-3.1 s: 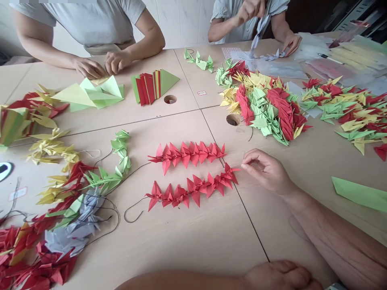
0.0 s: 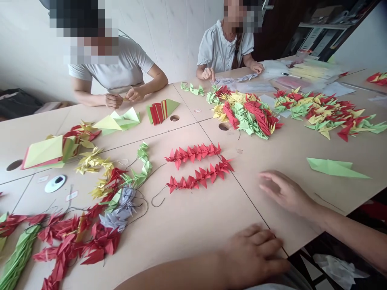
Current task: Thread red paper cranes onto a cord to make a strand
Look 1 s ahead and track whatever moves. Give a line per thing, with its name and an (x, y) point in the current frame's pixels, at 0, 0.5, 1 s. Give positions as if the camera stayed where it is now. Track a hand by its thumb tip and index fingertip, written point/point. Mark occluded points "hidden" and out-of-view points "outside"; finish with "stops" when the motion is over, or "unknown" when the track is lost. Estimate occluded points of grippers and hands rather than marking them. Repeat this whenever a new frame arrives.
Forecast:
left hand: (281, 275)/(287, 262) (205, 248)/(209, 214) (201, 239)/(207, 217)
right hand: (263, 185)/(258, 176) (273, 226)/(260, 202) (273, 220)/(260, 202)

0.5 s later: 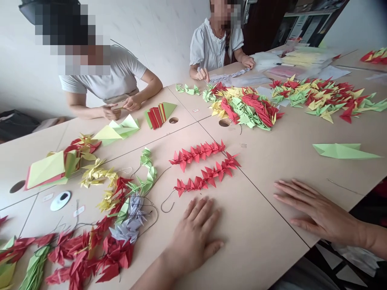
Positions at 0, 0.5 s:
left hand: (222, 249)/(222, 213) (218, 240)/(220, 217)

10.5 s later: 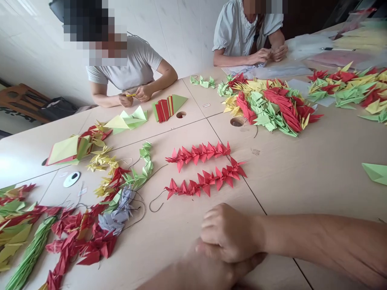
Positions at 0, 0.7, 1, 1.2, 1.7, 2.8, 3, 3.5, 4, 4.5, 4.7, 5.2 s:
left hand: outside/(255, 259) (253, 280)/(254, 252) (213, 239)/(219, 227) (196, 206)/(189, 179) (219, 187)/(218, 173) (208, 183)/(213, 183) (207, 183)/(212, 182) (208, 183)/(212, 183) (207, 183)/(211, 185) (200, 185)/(207, 186) (200, 186)/(207, 190) (201, 186)/(206, 191)
right hand: (198, 251)/(215, 248) (200, 240)/(211, 237) (226, 216)/(226, 213) (243, 175)/(237, 163) (242, 170)/(235, 163) (244, 166)/(242, 169) (244, 166)/(242, 168) (242, 170)/(237, 163) (217, 176)/(218, 179) (220, 174)/(222, 180) (220, 173)/(223, 179) (221, 172)/(225, 179)

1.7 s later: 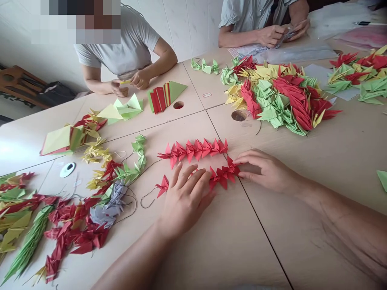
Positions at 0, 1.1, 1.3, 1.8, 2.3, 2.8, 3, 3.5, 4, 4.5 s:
left hand: (212, 190)/(211, 176) (200, 185)/(206, 184) (199, 184)/(205, 183) (200, 184)/(205, 185) (199, 185)/(204, 187) (192, 186)/(199, 188) (191, 187)/(198, 192) (193, 187)/(198, 192) (197, 186)/(201, 192) (199, 186)/(203, 190)
right hand: (239, 172)/(232, 164) (240, 169)/(238, 171) (240, 168)/(238, 171) (238, 173)/(233, 165) (211, 178)/(211, 180) (214, 175)/(215, 181) (214, 175)/(217, 181) (215, 173)/(219, 182) (214, 175)/(218, 183) (213, 176)/(214, 181)

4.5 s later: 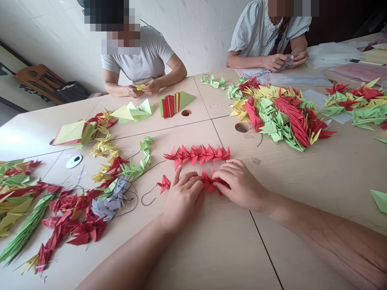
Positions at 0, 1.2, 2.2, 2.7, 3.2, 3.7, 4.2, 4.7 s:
left hand: (200, 187)/(205, 192) (209, 189)/(211, 177) (213, 197)/(219, 189) (211, 196)/(217, 189) (210, 192)/(214, 182) (206, 188)/(211, 179) (208, 188)/(204, 165) (172, 196)/(161, 172)
right hand: (215, 179)/(215, 184) (217, 178)/(213, 180) (247, 178)/(245, 182) (245, 178)/(245, 181) (237, 182)/(238, 182) (235, 175)/(236, 179) (239, 179)/(234, 176) (257, 179)/(244, 168)

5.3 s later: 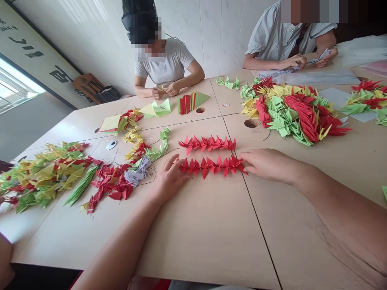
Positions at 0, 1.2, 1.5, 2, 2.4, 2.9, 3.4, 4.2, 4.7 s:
strand of red paper cranes: (211, 166) (210, 161) (209, 161) (209, 162) (209, 161) (208, 160) (209, 159) (208, 161) (203, 160)
left hand: (189, 175)/(186, 161) (201, 170)/(199, 158) (200, 170)/(197, 159) (196, 164)/(197, 164) (195, 163)/(196, 163) (195, 162)/(196, 163) (195, 161)/(196, 163) (203, 168)/(201, 161) (223, 164)/(222, 162)
right hand: (248, 165)/(247, 167) (240, 158)/(245, 163) (240, 157)/(245, 162) (241, 158)/(245, 163) (243, 158)/(245, 162) (243, 157)/(246, 162) (246, 155)/(248, 161) (242, 156)/(244, 162) (239, 157)/(238, 162)

